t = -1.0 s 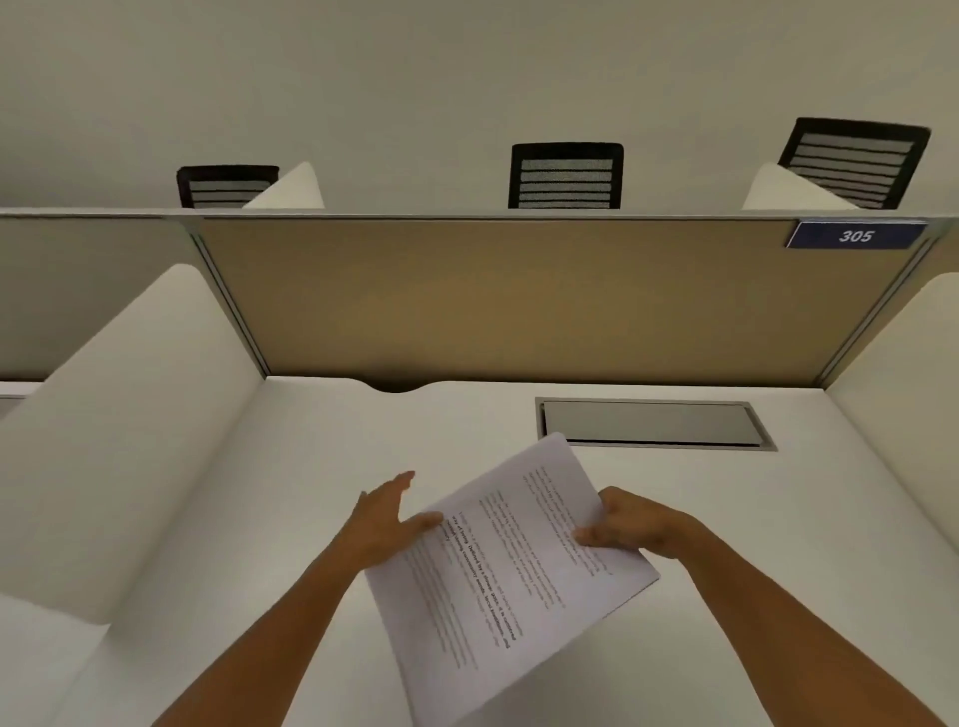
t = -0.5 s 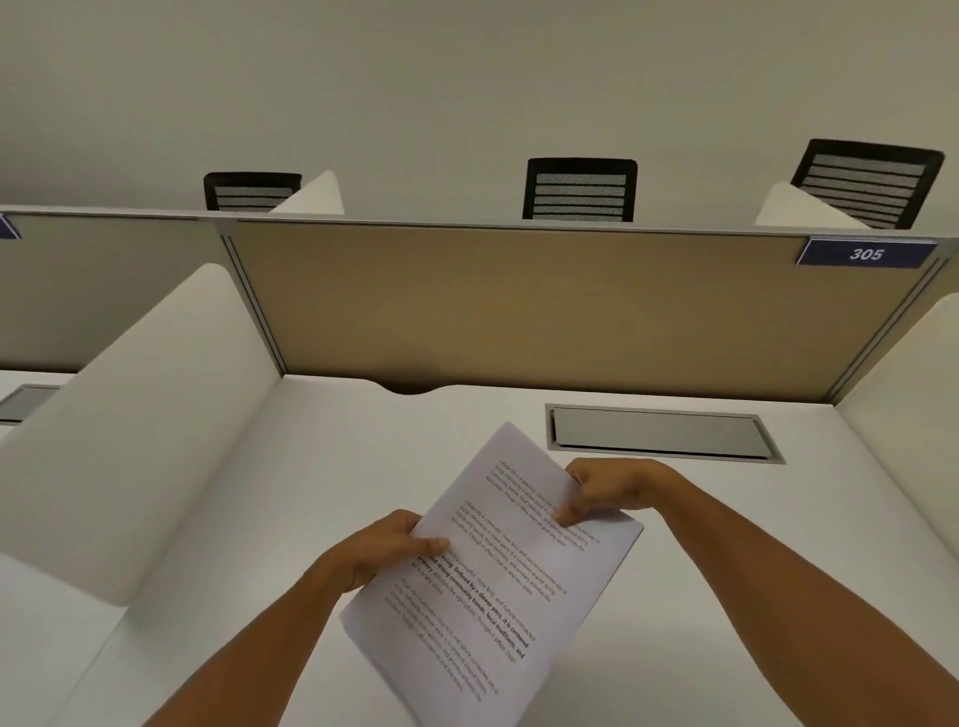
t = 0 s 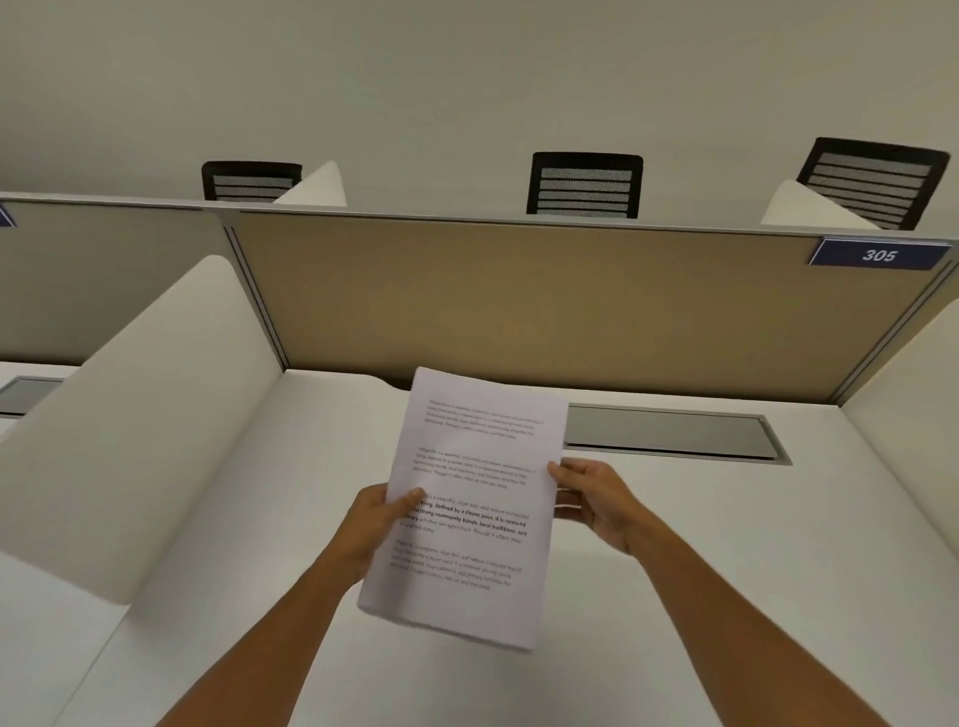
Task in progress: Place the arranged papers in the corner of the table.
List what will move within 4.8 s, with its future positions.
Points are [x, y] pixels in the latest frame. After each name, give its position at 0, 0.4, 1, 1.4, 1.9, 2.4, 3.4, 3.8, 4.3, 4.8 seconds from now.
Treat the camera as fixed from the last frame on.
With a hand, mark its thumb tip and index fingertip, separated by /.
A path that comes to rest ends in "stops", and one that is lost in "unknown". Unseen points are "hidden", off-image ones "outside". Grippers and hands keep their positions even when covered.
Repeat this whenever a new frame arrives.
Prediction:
stack of printed white papers: [470, 502] [422, 488] [356, 489] [323, 469] [309, 447] [307, 443] [301, 403] [308, 410] [307, 421] [301, 443]
left hand: [426, 492]/[429, 498] [376, 482]/[382, 487] [299, 472]/[297, 450] [268, 458]/[270, 435] [263, 443]/[269, 424] [266, 441]/[266, 427] [263, 407]/[266, 395] [268, 414]/[270, 401] [262, 426]/[261, 419] [260, 448]/[254, 441]
right hand: [545, 472]/[532, 472] [480, 489]/[493, 461] [413, 491]/[435, 454] [373, 467]/[392, 441] [348, 447]/[346, 446] [343, 439]/[342, 437] [345, 403]/[340, 387] [349, 414]/[344, 401] [339, 429]/[343, 424] [326, 451]/[327, 450]

